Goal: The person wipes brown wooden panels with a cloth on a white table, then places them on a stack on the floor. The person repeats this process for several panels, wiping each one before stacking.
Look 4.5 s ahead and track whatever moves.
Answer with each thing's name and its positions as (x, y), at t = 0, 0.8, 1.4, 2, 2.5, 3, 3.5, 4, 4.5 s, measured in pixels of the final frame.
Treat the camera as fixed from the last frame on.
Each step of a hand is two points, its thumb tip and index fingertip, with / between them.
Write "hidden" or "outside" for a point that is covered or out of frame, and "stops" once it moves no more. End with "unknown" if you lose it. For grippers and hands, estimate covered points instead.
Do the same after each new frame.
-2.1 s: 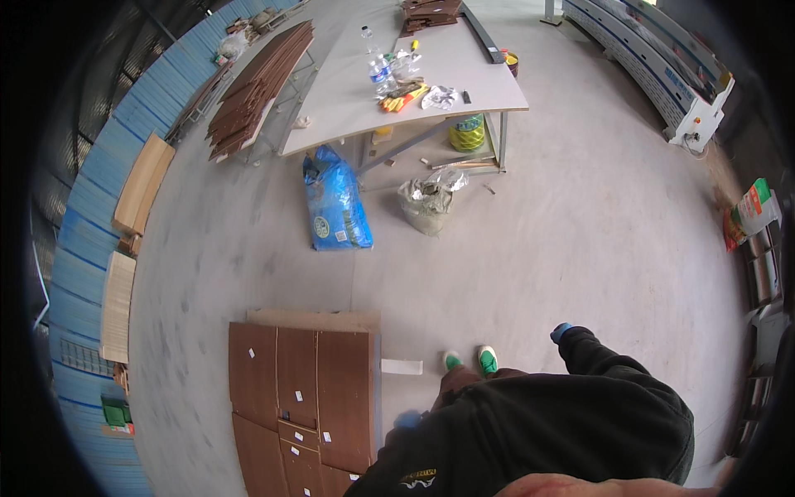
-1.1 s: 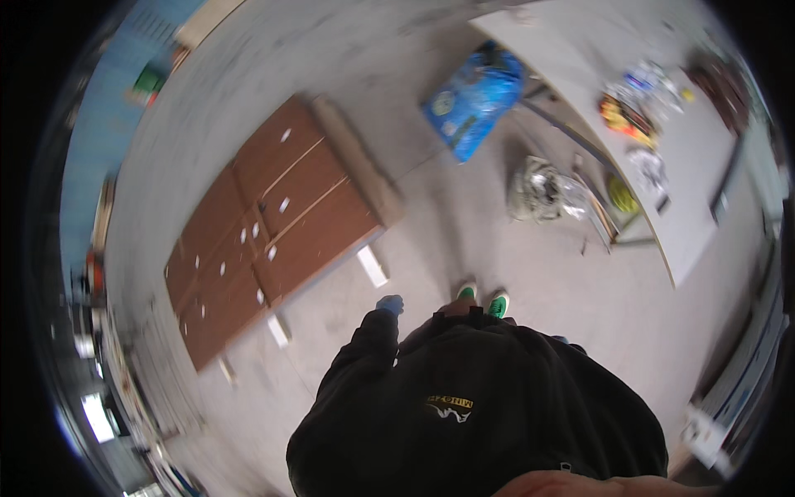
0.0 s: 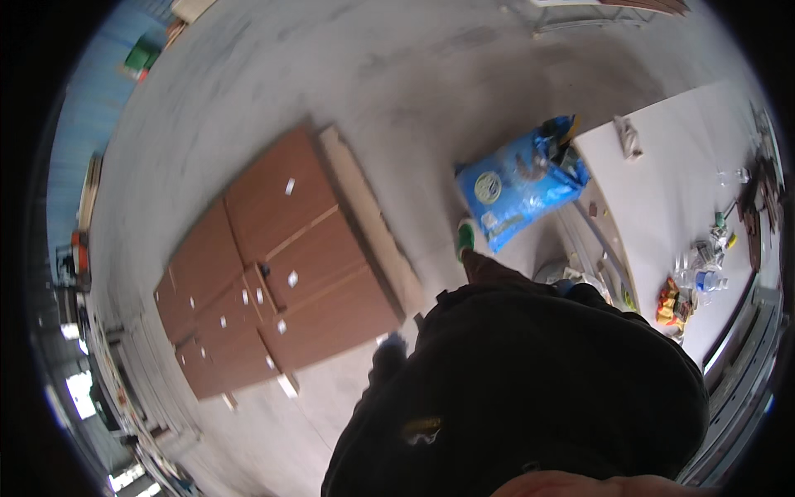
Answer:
left hand: (407, 326)/(407, 326) (382, 103)/(384, 110) (524, 23)/(521, 30) (648, 42)/(647, 43) (723, 93)/(721, 97) (763, 152)/(762, 156) (771, 166)/(767, 168) (769, 165)/(767, 168) (773, 171)/(772, 175)
right hand: (549, 293)/(553, 294) (536, 146)/(536, 152) (601, 79)/(601, 86) (676, 86)/(676, 90) (716, 111)/(715, 113) (710, 127)/(708, 129) (747, 154)/(750, 160) (764, 183)/(769, 197) (761, 165)/(761, 178)

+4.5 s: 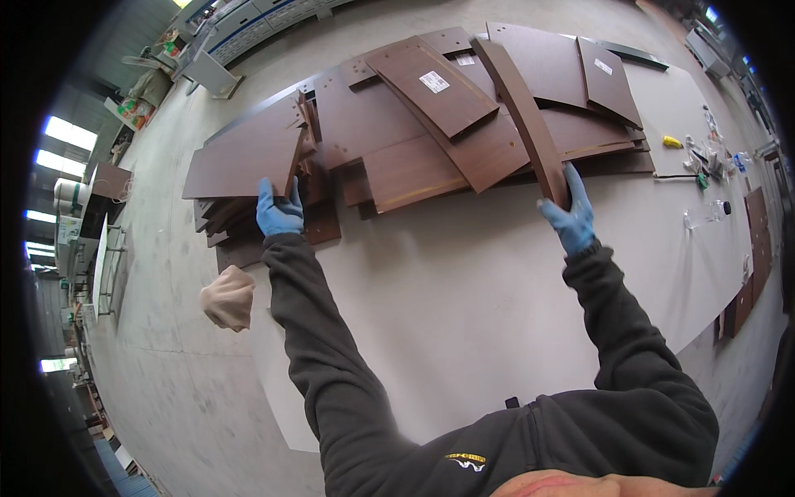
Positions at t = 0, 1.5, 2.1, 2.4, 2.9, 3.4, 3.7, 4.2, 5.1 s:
wide plain brown panel: (245, 166) (437, 327) (425, 323) stops
narrow brown panel: (528, 118) (472, 260) (440, 281) (441, 291) stops
narrow brown panel: hidden hidden hidden hidden hidden hidden (277, 130) (268, 128) (400, 299)
left hand: (261, 182)/(265, 176) (401, 356)/(399, 348) (310, 188)/(293, 169) (376, 341)/(356, 327) (319, 364)/(300, 348) (257, 162)/(238, 139) (271, 158)/(250, 129) (272, 155)/(239, 134) (389, 322)/(443, 291)
right hand: (542, 200)/(565, 166) (528, 320)/(537, 278) (505, 328)/(500, 290) (504, 321)/(492, 283) (460, 313)/(463, 271) (465, 319)/(469, 278) (464, 321)/(468, 278) (461, 318)/(469, 277) (443, 380)/(469, 328)

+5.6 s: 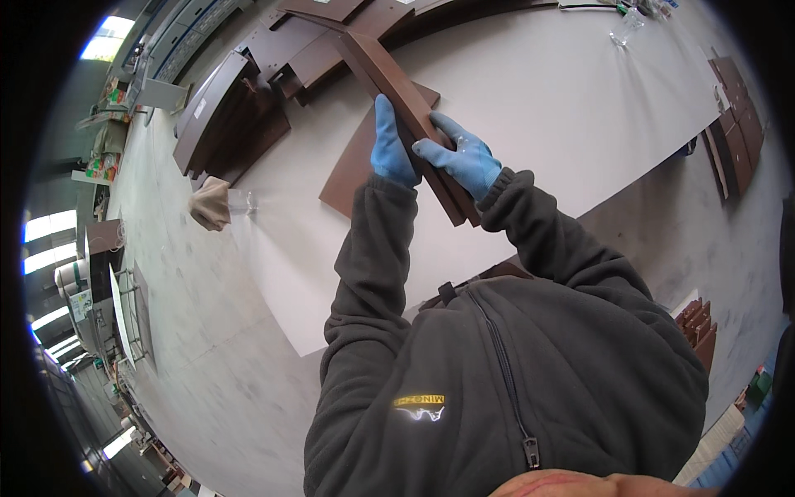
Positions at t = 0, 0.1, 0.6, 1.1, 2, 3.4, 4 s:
narrow brown panel: (414, 118) (420, 121) (421, 139) (410, 155) (328, 229) (306, 262) (310, 269)
narrow brown panel: (395, 124) (405, 130) (405, 139) (394, 158) (312, 230) (301, 266) (282, 269)
left hand: (376, 102)/(413, 100) (384, 103)/(419, 104) (400, 129)/(426, 127) (396, 148)/(415, 148) (315, 240)/(334, 228) (200, 286)/(196, 273) (174, 163)/(169, 150)
right hand: (418, 145)/(434, 119) (425, 149)/(439, 126) (430, 169)/(437, 141) (421, 186)/(428, 154) (332, 275)/(353, 222) (319, 291)/(317, 276) (194, 224)/(193, 208)

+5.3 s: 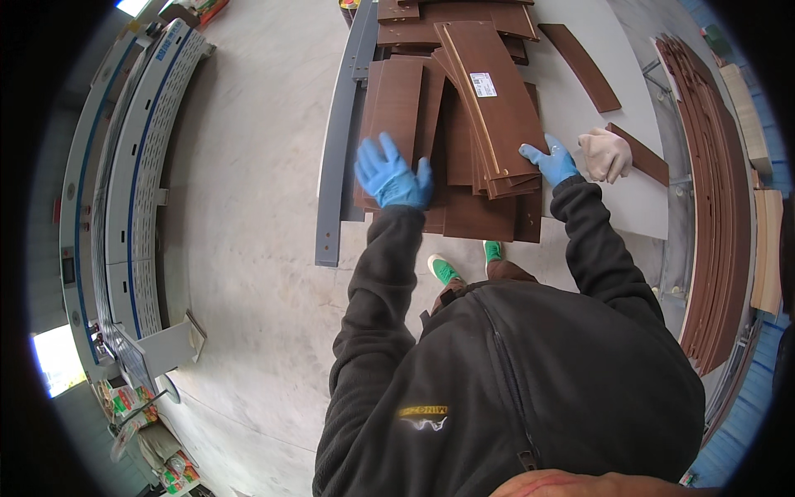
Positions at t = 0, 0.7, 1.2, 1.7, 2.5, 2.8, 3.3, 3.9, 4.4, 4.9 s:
narrow brown panel: (641, 154) (641, 154) (641, 154) (641, 154) (641, 154) (641, 154) (641, 154) (642, 158) (609, 148) (610, 160)
narrow brown panel: (637, 163) (637, 163) (637, 163) (637, 163) (637, 163) (637, 163) (637, 163) (642, 164) (608, 154) (607, 165)
brown panel with white label: (492, 97) (487, 97) (389, 122) (399, 130) (413, 118) (413, 118) (413, 118) (413, 118) (413, 118) hidden
brown panel with drilled holes and label: hidden hidden (485, 94) (536, 84) (532, 130) (606, 151) (673, 200) (719, 250) (723, 228) (722, 172)
left hand: (423, 162)/(383, 134) (469, 122)/(462, 116) (361, 164)/(358, 159) (364, 160)/(358, 150) (582, 210)/(576, 134) (636, 224)/(652, 161) (692, 274)/(699, 235) (655, 186)/(663, 154) (621, 171)/(630, 143) (624, 169)/(628, 145)
right hand: (522, 146)/(529, 137) (536, 129)/(543, 121) (490, 154)/(519, 112) (553, 119)/(543, 110) (591, 184)/(544, 193) (650, 222)/(601, 203) (677, 286)/(655, 252) (722, 295)/(709, 269) (730, 262)/(717, 249) (734, 197)/(720, 189)

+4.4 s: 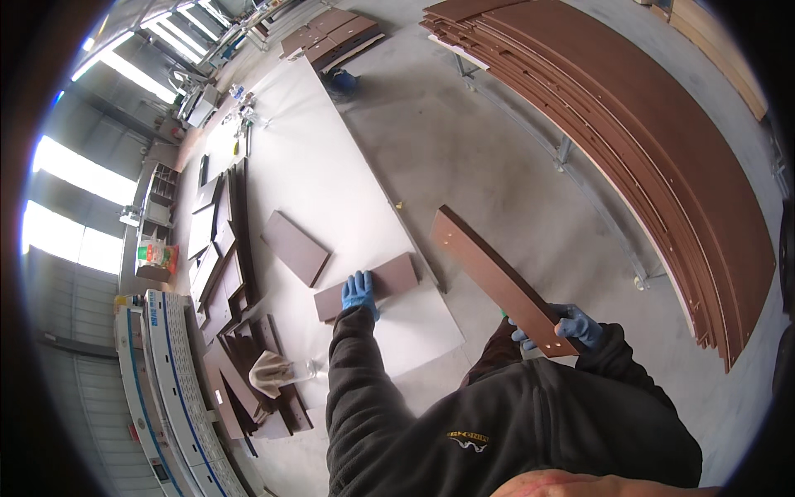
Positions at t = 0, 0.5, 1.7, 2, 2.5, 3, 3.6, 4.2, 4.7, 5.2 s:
narrow brown panel: (366, 286) (368, 291) (353, 94) (318, 81) (303, 56) (289, 48) (292, 20) (282, 43) (278, 30) (278, 30)
narrow brown panel: (369, 292) (371, 301) (357, 124) (323, 107) (309, 78) (295, 69) (294, 38) (285, 68) stops
brown panel with drilled holes and label: (503, 281) (467, 170) (394, 52) (364, 44) (334, 34) (315, 28) (324, 13) (316, 18) (308, 22) (314, 16)
beige wiping cloth: hidden hidden hidden hidden (298, 57) (298, 57) (298, 57) (298, 57) (296, 58) (305, 18)
left hand: (374, 309)/(364, 272) (372, 306)/(366, 274) (336, 120)/(347, 117) (312, 104)/(322, 105) (301, 78)/(308, 79) (291, 72)/(295, 73) (288, 44)/(294, 44) (288, 72)/(274, 82) (304, 63)/(297, 67) (312, 21)/(308, 25)
right hand: (556, 326)/(524, 316) (518, 177)/(489, 196) (423, 34)/(405, 66) (384, 28)/(373, 54) unknown

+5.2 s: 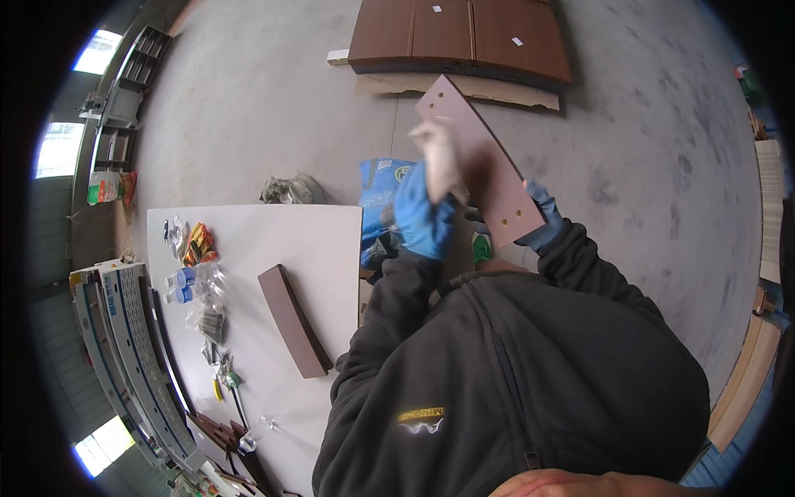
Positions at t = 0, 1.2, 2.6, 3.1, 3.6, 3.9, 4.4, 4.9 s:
brown panel with drilled holes and label: (481, 162) (417, 149) (393, 169) (396, 180) (377, 213) (406, 217) (434, 184) (457, 169)
beige wiping cloth: (439, 158) (441, 181) (454, 186) (437, 177) (419, 221) (441, 218) (411, 180) (537, 151)
left hand: (453, 194)/(432, 168) (451, 213)/(425, 173) (438, 219)/(429, 178) (441, 205)/(423, 173) (328, 208)/(304, 193) (379, 260)/(374, 236) (392, 239)/(391, 215) (386, 234)/(400, 212)
right hand: (528, 179)/(483, 184) (467, 177)/(437, 177) (462, 211)/(456, 156) (468, 220)/(455, 171) (466, 240)/(446, 196) (482, 208)/(458, 164) (421, 195)/(413, 173) (518, 107)/(499, 93)

